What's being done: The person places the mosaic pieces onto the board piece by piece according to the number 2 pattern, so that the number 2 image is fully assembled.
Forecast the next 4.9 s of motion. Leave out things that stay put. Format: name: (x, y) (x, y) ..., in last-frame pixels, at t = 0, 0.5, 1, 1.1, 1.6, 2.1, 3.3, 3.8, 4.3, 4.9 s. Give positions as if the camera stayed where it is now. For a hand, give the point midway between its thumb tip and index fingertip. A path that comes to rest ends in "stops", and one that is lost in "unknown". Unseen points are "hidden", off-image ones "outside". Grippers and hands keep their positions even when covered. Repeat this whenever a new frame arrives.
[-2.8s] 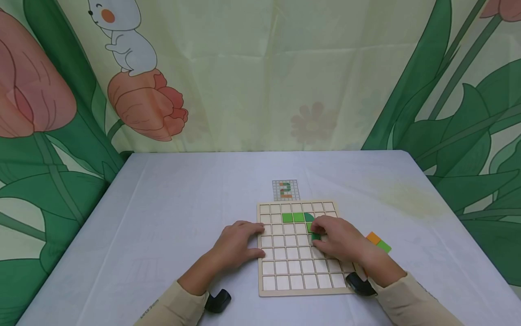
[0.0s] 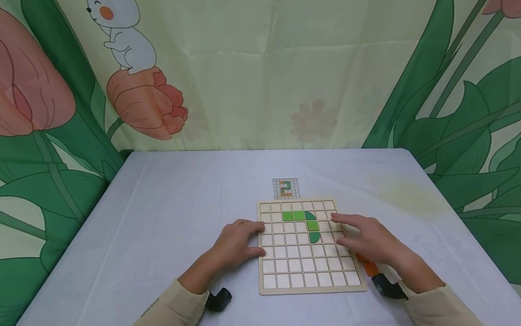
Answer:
orange square tile: hidden hidden (371, 245) (371, 245) (366, 243) (360, 237) (360, 236) (354, 230) (336, 229) (313, 232)
right hand: (337, 230) (358, 238) (370, 242) (372, 242) (370, 245) (365, 241) (365, 239) (357, 233) (339, 231) (318, 233)

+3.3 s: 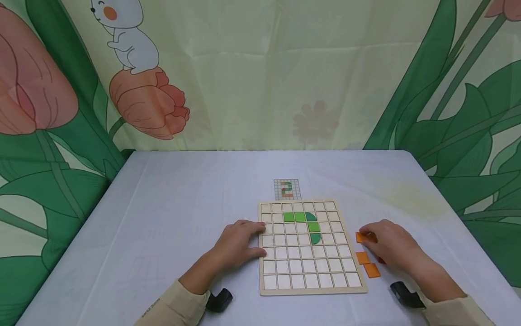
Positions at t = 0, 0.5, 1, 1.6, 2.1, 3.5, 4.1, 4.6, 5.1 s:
orange square tile: (361, 237) (355, 231) (337, 230) (314, 233) (304, 236) stops
right hand: (366, 240) (358, 234) (340, 232) (319, 234) (309, 237) (308, 238) (333, 228) (358, 233) (377, 239)

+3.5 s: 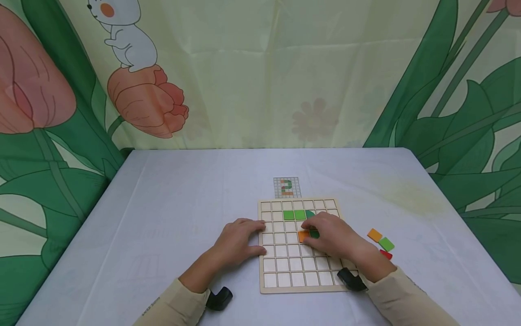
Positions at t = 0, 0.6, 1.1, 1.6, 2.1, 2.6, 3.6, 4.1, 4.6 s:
red quarter-circle tile: (386, 254) (386, 254) (386, 254) (386, 254) (387, 262) (384, 258) (367, 240) (361, 238) (361, 237)
orange square tile: (374, 235) (374, 235) (374, 235) (374, 235) (374, 235) (374, 235) (358, 226) stops
light green square tile: (387, 244) (387, 244) (387, 244) (387, 244) (387, 244) (386, 244) (370, 232) stops
right hand: (308, 236) (333, 226) (358, 231) (377, 237) (385, 246) (387, 249) (371, 237) stops

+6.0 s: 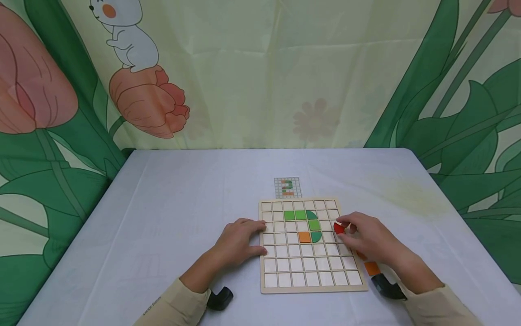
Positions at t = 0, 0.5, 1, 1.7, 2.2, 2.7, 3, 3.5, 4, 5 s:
red quarter-circle tile: (339, 228) (316, 230) (305, 230) (299, 233) (296, 236) stops
right hand: (341, 230) (319, 232) (307, 229) (300, 236) (297, 239) (295, 239) (294, 238) (294, 238) (297, 241) (354, 226)

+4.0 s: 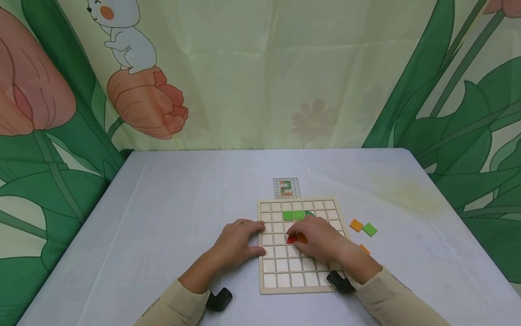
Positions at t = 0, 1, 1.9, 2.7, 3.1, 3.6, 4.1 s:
orange square tile: (356, 225) (356, 225) (356, 223) (329, 227) (318, 233) (308, 241) (303, 244)
right hand: (295, 241) (352, 226) (361, 225) (334, 230) (323, 235) (314, 243) (309, 247)

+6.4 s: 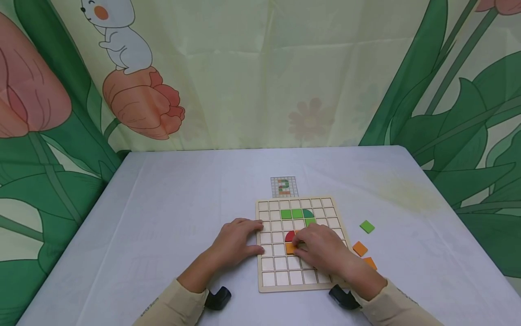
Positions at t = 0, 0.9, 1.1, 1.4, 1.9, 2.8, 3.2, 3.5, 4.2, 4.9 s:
light green square tile: (367, 226) (367, 226) (367, 226) (367, 226) (367, 226) (367, 226) (367, 226) (367, 226) (363, 225) (357, 224)
right hand: (299, 251) (303, 243) (309, 237) (320, 228) (342, 220) (364, 222) (369, 225) (371, 226) (369, 225) (365, 223)

